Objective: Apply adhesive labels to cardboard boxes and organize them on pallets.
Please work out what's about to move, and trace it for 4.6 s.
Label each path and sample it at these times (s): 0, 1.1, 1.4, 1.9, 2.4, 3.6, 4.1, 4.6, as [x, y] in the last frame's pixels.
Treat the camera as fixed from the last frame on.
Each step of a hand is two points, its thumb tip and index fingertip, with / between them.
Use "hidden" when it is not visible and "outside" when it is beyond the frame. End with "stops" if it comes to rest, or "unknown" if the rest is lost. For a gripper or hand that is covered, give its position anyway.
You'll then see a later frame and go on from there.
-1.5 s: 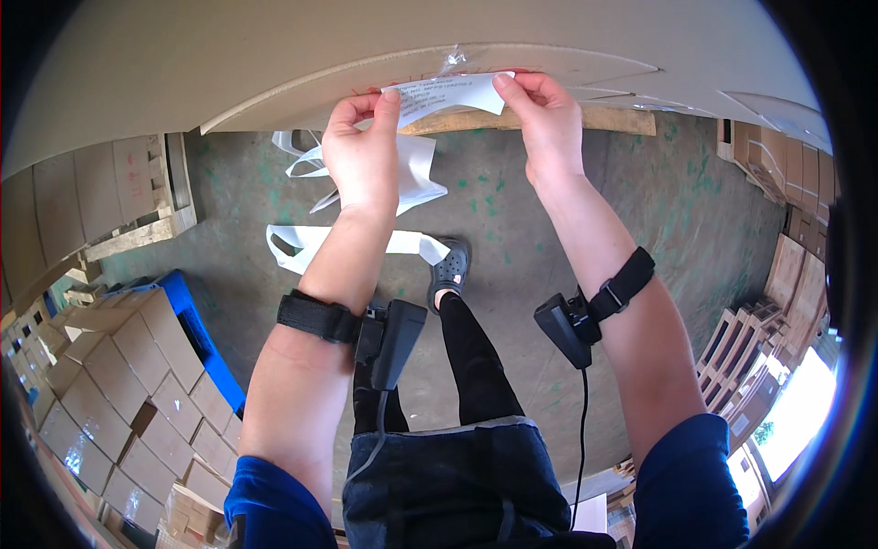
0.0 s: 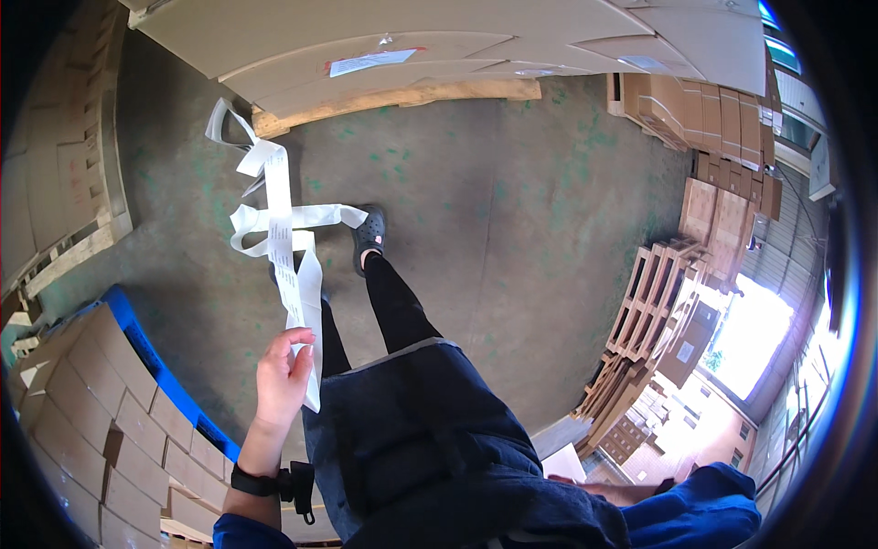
long white label backing strip: [285, 261] [287, 305] [322, 281] [305, 239] [288, 220] [313, 200] [312, 202] [298, 227]
white printed label: hidden hidden [327, 293] [333, 286] [316, 222] [359, 104] [356, 98] [372, 86]
left hand: [306, 349]/[306, 334] [295, 376]/[255, 345] [346, 383]/[333, 346] [339, 298]/[337, 287] [316, 303]/[306, 257] [277, 259]/[270, 221] [280, 261]/[275, 224] [279, 303]/[271, 269]
right hand: [675, 418]/[667, 409] [334, 302]/[327, 278] [340, 311]/[330, 289] [350, 292]/[347, 278] [336, 280]/[322, 252] [372, 98]/[376, 104] [369, 89]/[378, 94] [401, 90]/[397, 84]

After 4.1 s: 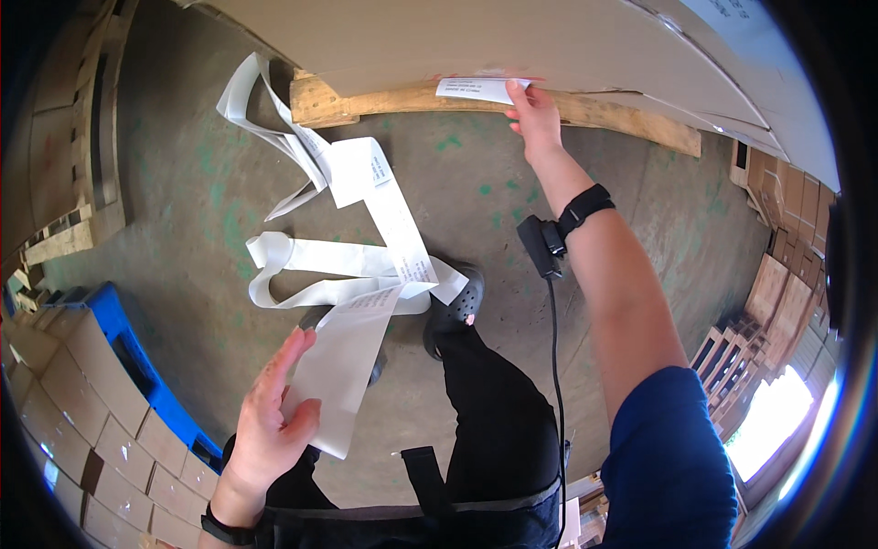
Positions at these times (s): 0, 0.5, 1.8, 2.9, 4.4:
long white label backing strip: [384, 295] [350, 340] hidden hidden hidden
white printed label: [480, 91] [504, 79] hidden hidden hidden
left hand: [307, 408]/[301, 335] [303, 471]/[289, 415] unknown
right hand: [508, 82]/[516, 93] [552, 98]/[543, 86] unknown

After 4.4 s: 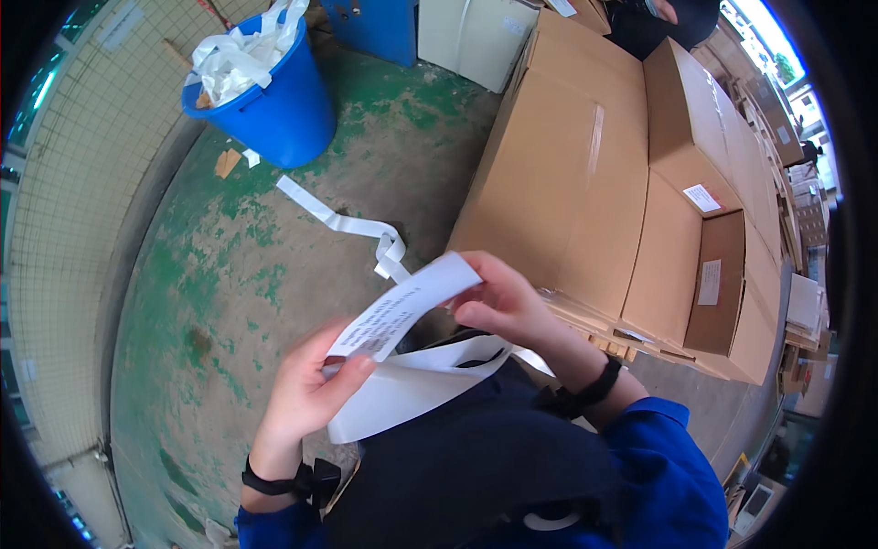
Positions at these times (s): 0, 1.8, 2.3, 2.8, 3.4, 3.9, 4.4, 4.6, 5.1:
long white label backing strip: [412, 387] outside [494, 2] [525, 2] outside outside outside outside [525, 4]
white printed label: [405, 306] outside outside outside outside outside outside outside outside
taped brown cardboard box: [690, 121] [690, 121] [690, 121] [684, 116] [669, 73] [658, 113] [638, 61] stops
left hand: [371, 364]/[371, 324] outside outside outside outside outside outside outside outside
right hand: [458, 314]/[443, 266] [601, 158]/[597, 163] [708, 221]/[704, 231] [700, 212]/[704, 223] [677, 153]/[695, 168] [692, 206]/[689, 221] [615, 118]/[610, 130] [616, 124]/[611, 136] [643, 107]/[640, 125]

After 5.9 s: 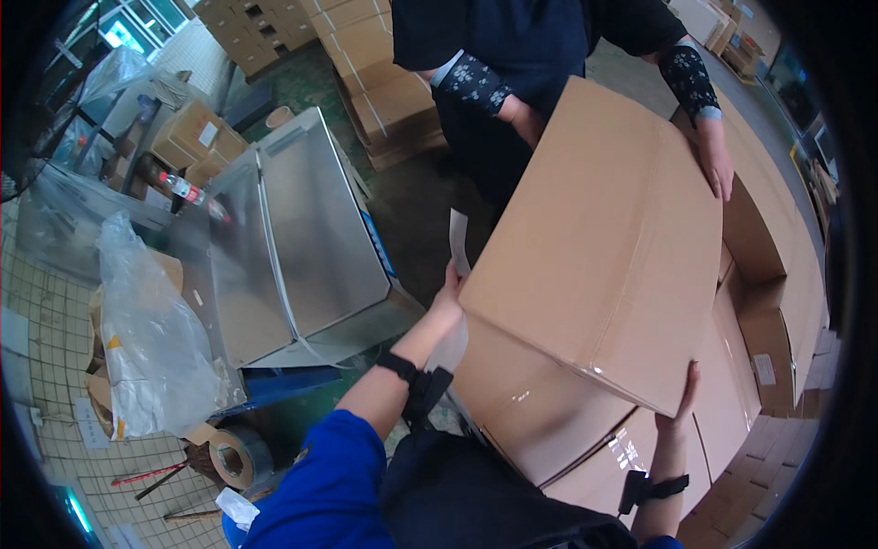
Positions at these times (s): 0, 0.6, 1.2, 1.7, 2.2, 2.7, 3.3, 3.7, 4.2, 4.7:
long white label backing strip: [450, 350] [424, 384] [291, 360] [389, 427] [482, 488] [439, 455] [397, 444] [407, 434] [418, 485] [409, 472]
white printed label: [458, 240] [401, 272] [219, 294] [458, 327] [565, 443] [363, 369] [317, 412] [411, 346] [527, 395] [786, 328]
taped brown cardboard box: [599, 247] [510, 206] [349, 210] stops
taped brown cardboard box: [535, 405] [535, 405] [535, 405] [535, 405] [535, 405] [535, 405] [555, 353] [535, 369] [525, 406] [549, 380]
left hand: [467, 272]/[455, 258] [415, 289]/[406, 281] [234, 319]/[231, 303] [385, 366]/[419, 343] [495, 468]/[520, 451] [357, 417]/[353, 390] [320, 453]/[312, 430] [396, 418]/[403, 380] [471, 468]/[503, 415] [403, 407]/[396, 384]
right hand: [698, 365]/[679, 344] [661, 283]/[640, 270] [295, 268]/[299, 259] [476, 405]/[482, 367] [588, 466]/[590, 433] [635, 339]/[644, 322] [671, 273]/[682, 280] [639, 308]/[651, 309] [536, 405]/[532, 377] [790, 289]/[785, 266]

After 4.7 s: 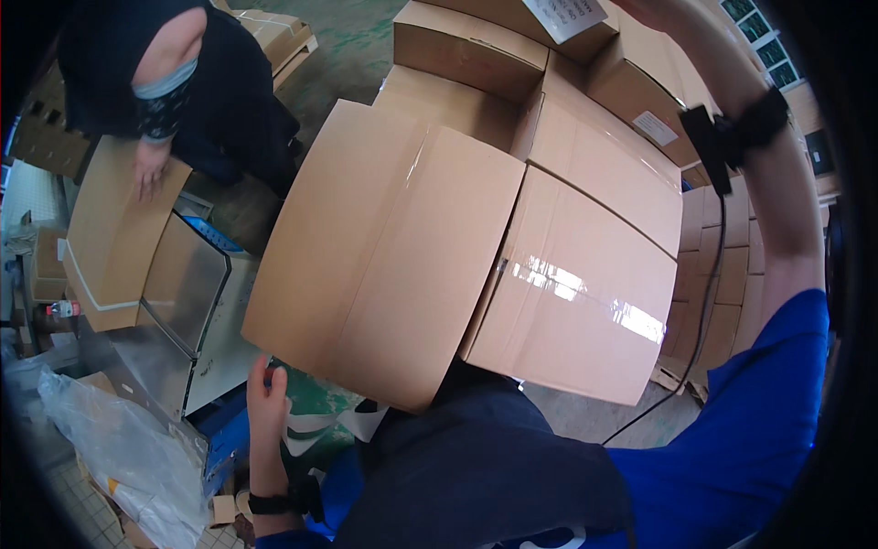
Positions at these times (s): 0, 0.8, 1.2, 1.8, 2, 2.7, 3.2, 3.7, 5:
long white label backing strip: [336, 425] hidden hidden hidden hidden hidden hidden [308, 515] [414, 548]
white printed label: [565, 14] [427, 138] [423, 154] [422, 162] [420, 166] [433, 158] hidden hidden hidden
taped brown cardboard box: [384, 254] [387, 280] [380, 281] [384, 265] [385, 267] [390, 257] [375, 239] stops
left hand: [276, 372]/[261, 357] [283, 382]/[281, 399] [278, 384]/[280, 402] [280, 379]/[289, 395] [278, 387]/[287, 402] [289, 378]/[282, 395] [305, 401]/[275, 378] [236, 531]/[170, 471] outside/[384, 518]
right hand: outside [420, 128]/[420, 141] [415, 144]/[417, 158] [414, 152]/[414, 169] [414, 157]/[414, 174] [389, 133]/[395, 166] [454, 303]/[438, 293] [356, 453]/[337, 440] [416, 546]/[405, 539]

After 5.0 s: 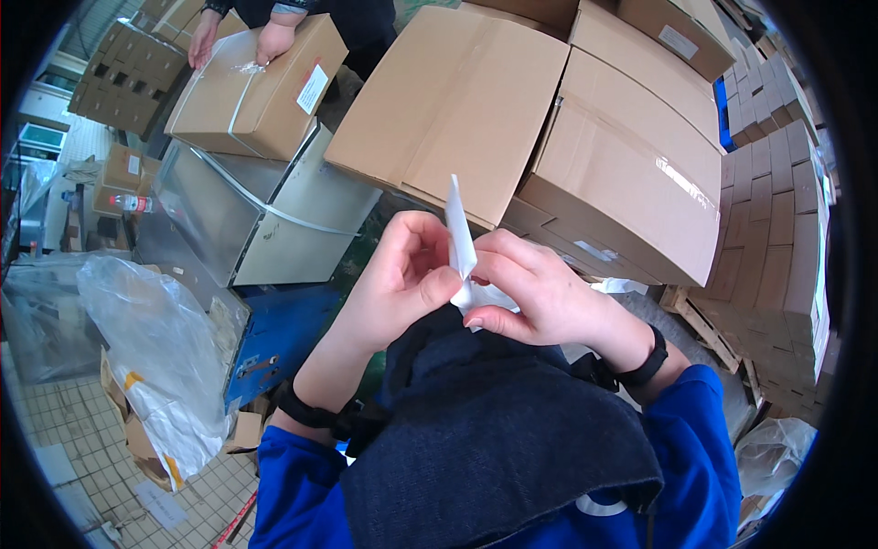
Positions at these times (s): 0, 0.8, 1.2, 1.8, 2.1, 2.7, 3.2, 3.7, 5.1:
long white label backing strip: [477, 295] [523, 289] [434, 239] [459, 194] [476, 166] [490, 184] [492, 179] [494, 176] [462, 262]
white printed label: [460, 231] [515, 238] [533, 124] [471, 50] outside outside [516, 3] [518, 6] outside
left hand: [449, 264]/[447, 233] [452, 217]/[452, 215] [364, 192]/[352, 183] [438, 90]/[445, 91] [443, 89]/[423, 85] [445, 149]/[429, 141] [445, 152]/[427, 142] [445, 152]/[427, 141] [354, 239]/[363, 244]
right hand: [479, 308]/[469, 269] [506, 220]/[493, 198] [609, 181]/[611, 176] [537, 77]/[524, 54] outside [516, 13]/[518, 19] [523, 16]/[525, 25] [527, 14]/[530, 26] [540, 42]/[535, 33]

